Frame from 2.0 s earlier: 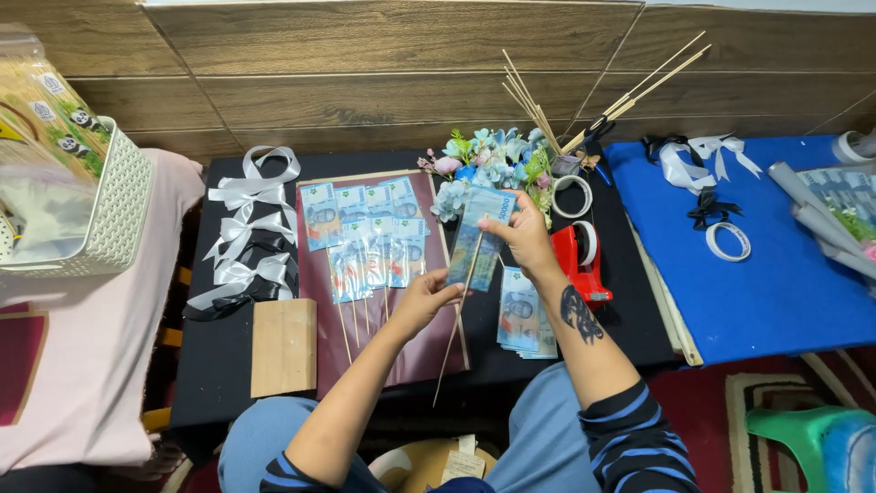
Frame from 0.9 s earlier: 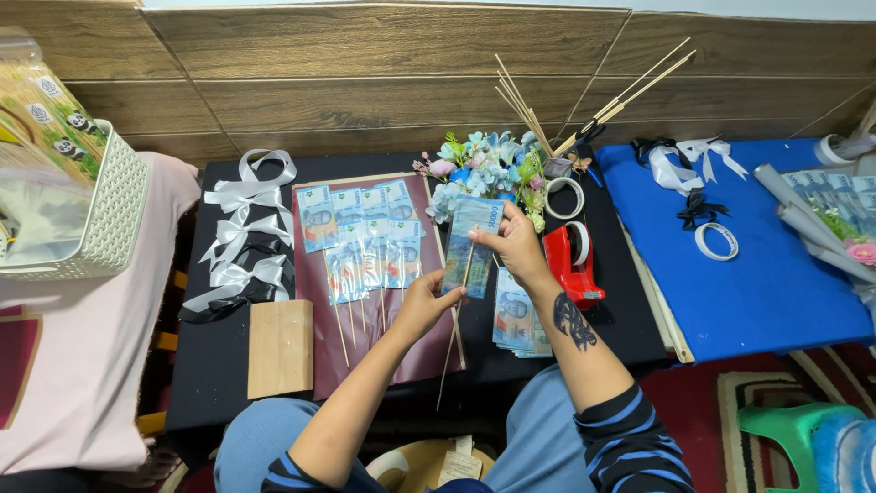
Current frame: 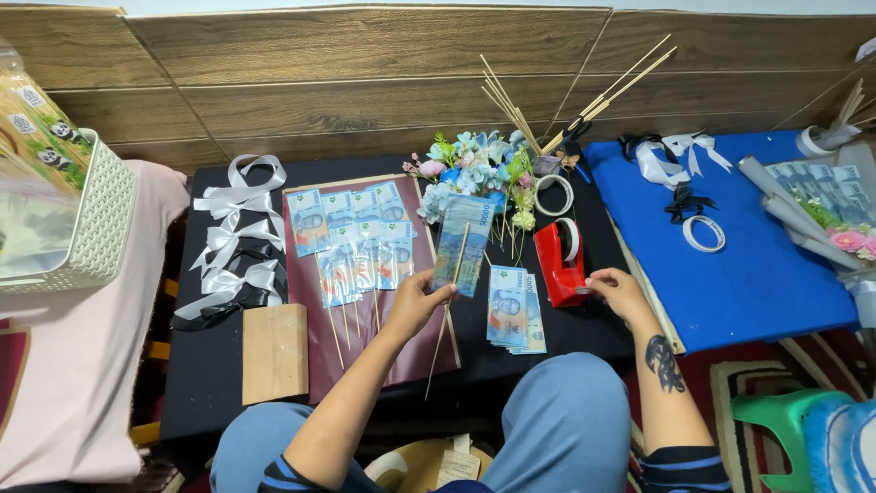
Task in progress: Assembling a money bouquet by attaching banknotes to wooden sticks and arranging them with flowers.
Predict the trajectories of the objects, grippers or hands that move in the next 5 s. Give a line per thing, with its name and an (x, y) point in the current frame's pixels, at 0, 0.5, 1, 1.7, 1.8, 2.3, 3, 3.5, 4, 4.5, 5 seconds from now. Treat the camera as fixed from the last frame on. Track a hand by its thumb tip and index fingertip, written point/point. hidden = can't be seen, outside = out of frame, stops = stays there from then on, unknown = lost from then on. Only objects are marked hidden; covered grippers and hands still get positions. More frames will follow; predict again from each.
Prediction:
blue banknote in clear sleeve: (463, 245) (463, 247) (463, 247) (462, 250) (464, 248) (471, 250) (471, 250) (463, 250) (476, 246) (496, 232) (496, 233)
wooden stick: (446, 312) (447, 314) (447, 314) (446, 317) (446, 316) (448, 317) (445, 320) (447, 322) (457, 320) (471, 307) (472, 306)
left hand: (458, 288)/(454, 284) (460, 290)/(456, 286) (459, 291)/(456, 286) (460, 292)/(456, 290) (461, 292)/(457, 290) (464, 292)/(458, 293) (467, 293)/(459, 296) (462, 292)/(459, 292) (474, 300)/(467, 279) (475, 313)/(475, 304) (475, 312)/(476, 305)
right hand: (586, 281)/(590, 275) (583, 285)/(582, 279) (581, 300)/(581, 298) (583, 305)/(582, 304) (587, 314)/(588, 312) (486, 253)/(490, 252) (476, 238)/(480, 237) (493, 217)/(491, 214) (468, 231)/(475, 240) (494, 214)/(499, 223) (499, 210)/(497, 210)

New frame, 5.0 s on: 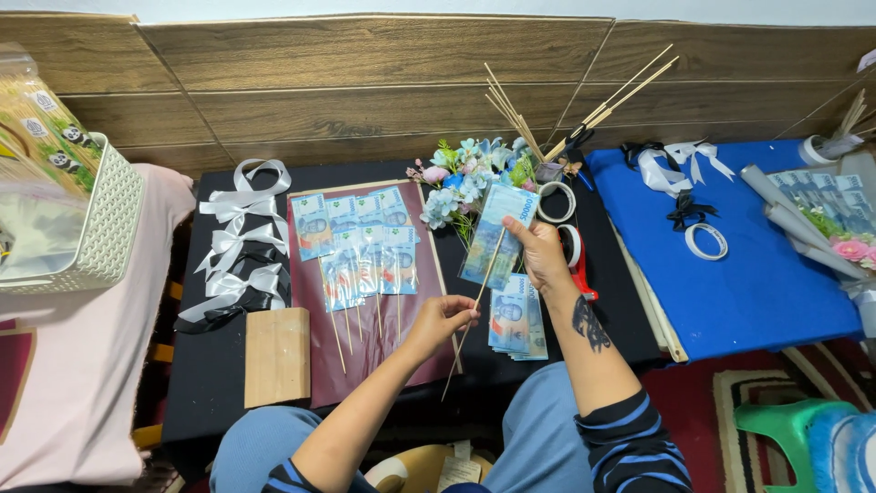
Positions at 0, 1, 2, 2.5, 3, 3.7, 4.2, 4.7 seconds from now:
wooden stick: (475, 308) (474, 304) (473, 305) (473, 307) (473, 304) (472, 308) (457, 315) (455, 316)
left hand: (478, 314)/(479, 307) (474, 313)/(477, 306) (474, 313)/(476, 305) (476, 314)/(477, 307) (474, 313)/(476, 306) (475, 313)/(471, 286) stops
right hand: (503, 213)/(501, 212) (583, 292)/(583, 286) (583, 305)/(584, 303) (583, 306)/(586, 304) (582, 311)/(583, 307) (483, 256)/(522, 226) (511, 244)/(527, 240) (475, 270)/(478, 270)

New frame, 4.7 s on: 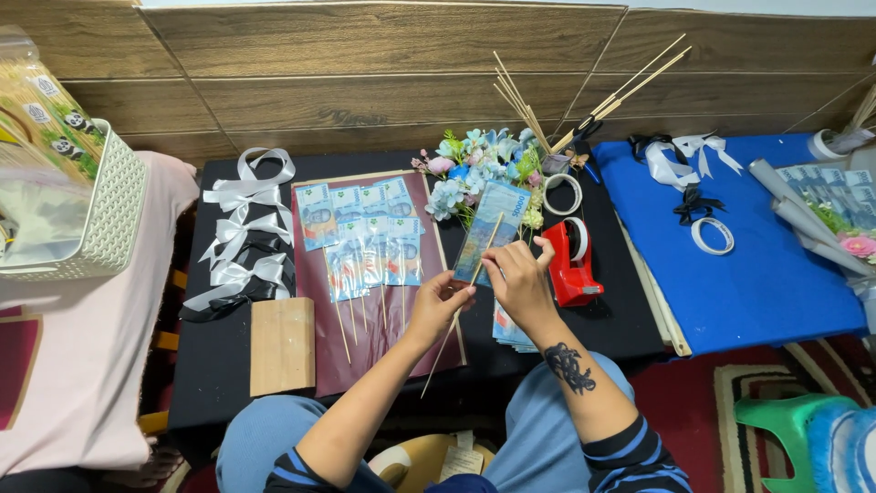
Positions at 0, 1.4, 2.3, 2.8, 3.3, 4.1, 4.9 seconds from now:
blue banknote in clear sleeve: (493, 233) (520, 221) (456, 155) (301, 193) (302, 212) stops
wooden stick: (461, 305) (485, 295) (429, 262) (324, 269) (322, 282) (324, 279) (323, 288)
blue banknote in clear sleeve: (509, 320) (509, 320) (509, 320) (509, 320) (509, 320) (512, 298) (496, 279)
left hand: (476, 289)/(472, 281) (478, 309)/(476, 291) (429, 295)/(429, 288) (329, 289)/(330, 292) (323, 289)/(313, 284) (349, 277)/(324, 269) (422, 271)/(430, 267)
right hand: (482, 259)/(485, 259) (501, 238)/(504, 243) (555, 212)/(524, 215) (553, 216)/(530, 222) (556, 218)/(535, 224) (502, 300)/(532, 296) (497, 276)/(510, 285)

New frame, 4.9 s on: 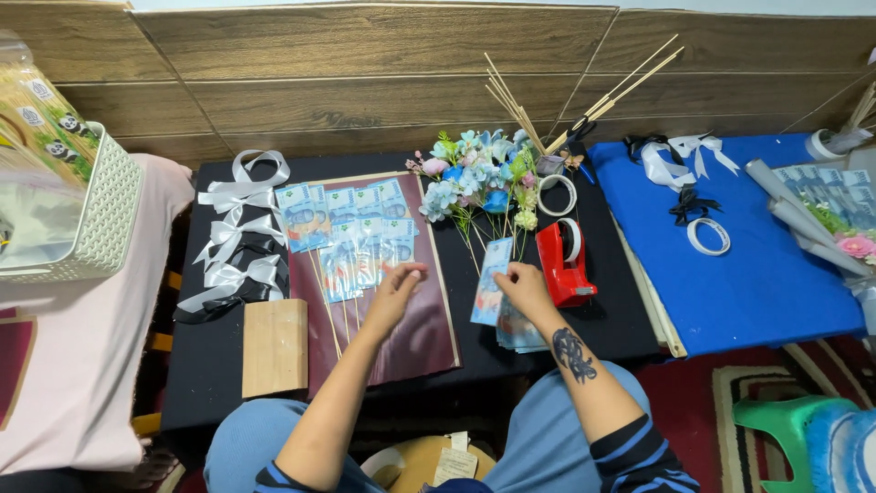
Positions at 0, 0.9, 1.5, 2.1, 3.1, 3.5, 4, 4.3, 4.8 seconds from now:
blue banknote in clear sleeve: (491, 281) (416, 277) (410, 276) (410, 270) (409, 243) (410, 244) (439, 251) (448, 246) (453, 246)
wooden stick: hidden (519, 115) (581, 65) (641, 77) (430, 316) (428, 319) (442, 320) (447, 312) (451, 314)
left hand: (419, 273)/(427, 269) (410, 274)/(413, 272) (405, 273)/(403, 270) (404, 271)/(405, 268) (414, 254)/(408, 241) (421, 257)/(403, 229) (449, 274)/(442, 255) (456, 283)/(451, 275) (457, 288)/(454, 280)
right hand: (494, 277)/(507, 287) (528, 123)/(524, 126) (577, 64)/(575, 65) (634, 85)/(630, 78) (425, 307)/(423, 303) (454, 258)/(456, 248) (431, 242)/(431, 237) (442, 236)/(442, 231) (450, 233)/(450, 233)

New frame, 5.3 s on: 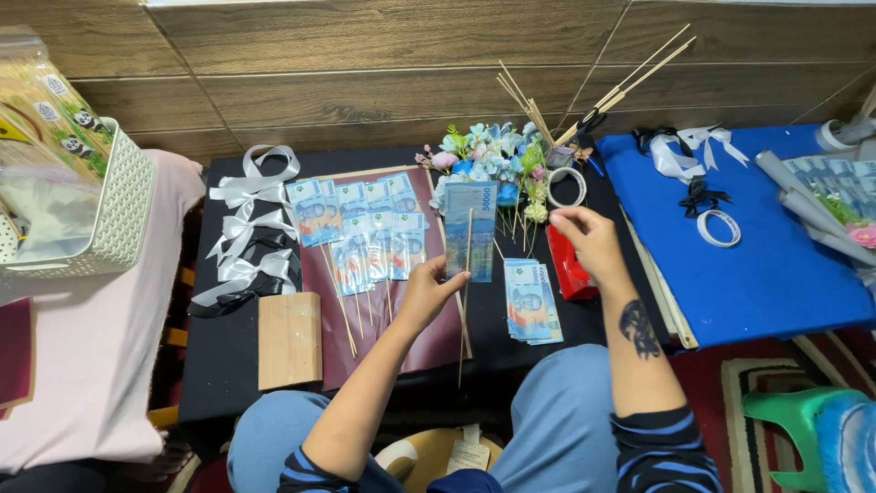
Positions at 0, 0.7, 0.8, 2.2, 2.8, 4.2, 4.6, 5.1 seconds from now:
blue banknote in clear sleeve: (469, 231) (470, 233) (470, 233) (468, 230) (478, 239) (485, 238) (497, 232) (492, 229)
left hand: (470, 276)/(465, 268) (473, 274)/(469, 268) (474, 274)/(468, 267) (471, 275)/(466, 267) (470, 282)/(467, 271) (480, 283)/(475, 274) stops
right hand: (550, 217)/(551, 211) (598, 278)/(595, 272) (597, 279)/(593, 274) (603, 299)/(602, 294) (484, 229)/(483, 233) (474, 228)/(477, 229) (492, 217)/(493, 218) (602, 269)/(601, 263)

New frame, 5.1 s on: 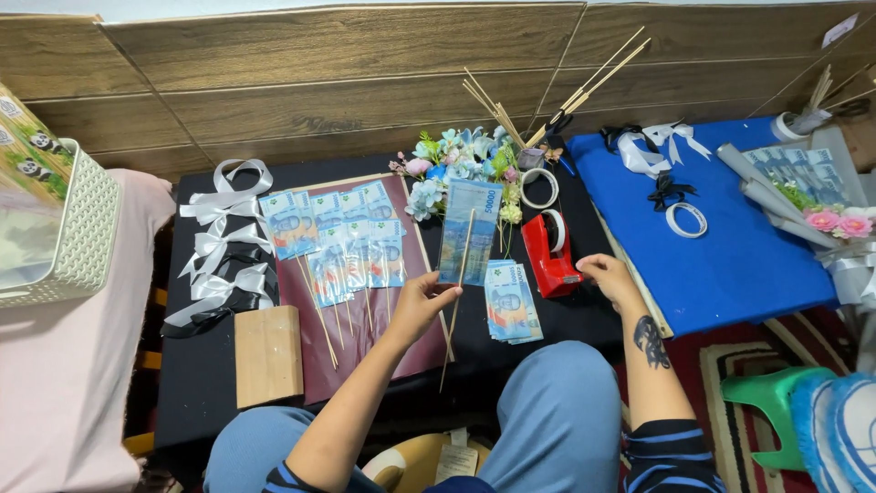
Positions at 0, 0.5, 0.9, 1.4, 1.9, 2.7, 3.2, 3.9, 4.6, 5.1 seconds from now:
blue banknote in clear sleeve: (468, 233) (468, 231) (467, 231) (467, 233) (464, 229) (455, 229) (447, 227) (461, 223) (495, 205) (319, 175)
wooden stick: (457, 300) (458, 298) (456, 299) (457, 300) (451, 297) (444, 302) (437, 302) (448, 299) (464, 272) (340, 271)
left hand: (459, 293)/(456, 284) (459, 292)/(456, 283) (458, 291)/(455, 284) (460, 293)/(458, 285) (457, 288)/(454, 278) (452, 287)/(449, 281) (444, 287)/(441, 283) (455, 302)/(449, 285) (457, 316)/(448, 308) (345, 279)/(341, 280)
right hand: (578, 266)/(578, 261) (570, 273)/(567, 269) (574, 282)/(579, 282) (568, 296)/(574, 294) (494, 246)/(494, 245) (451, 250)/(451, 247) (449, 233)/(446, 229) (457, 246)/(464, 254) (468, 211)/(475, 220) (490, 208)/(490, 199)

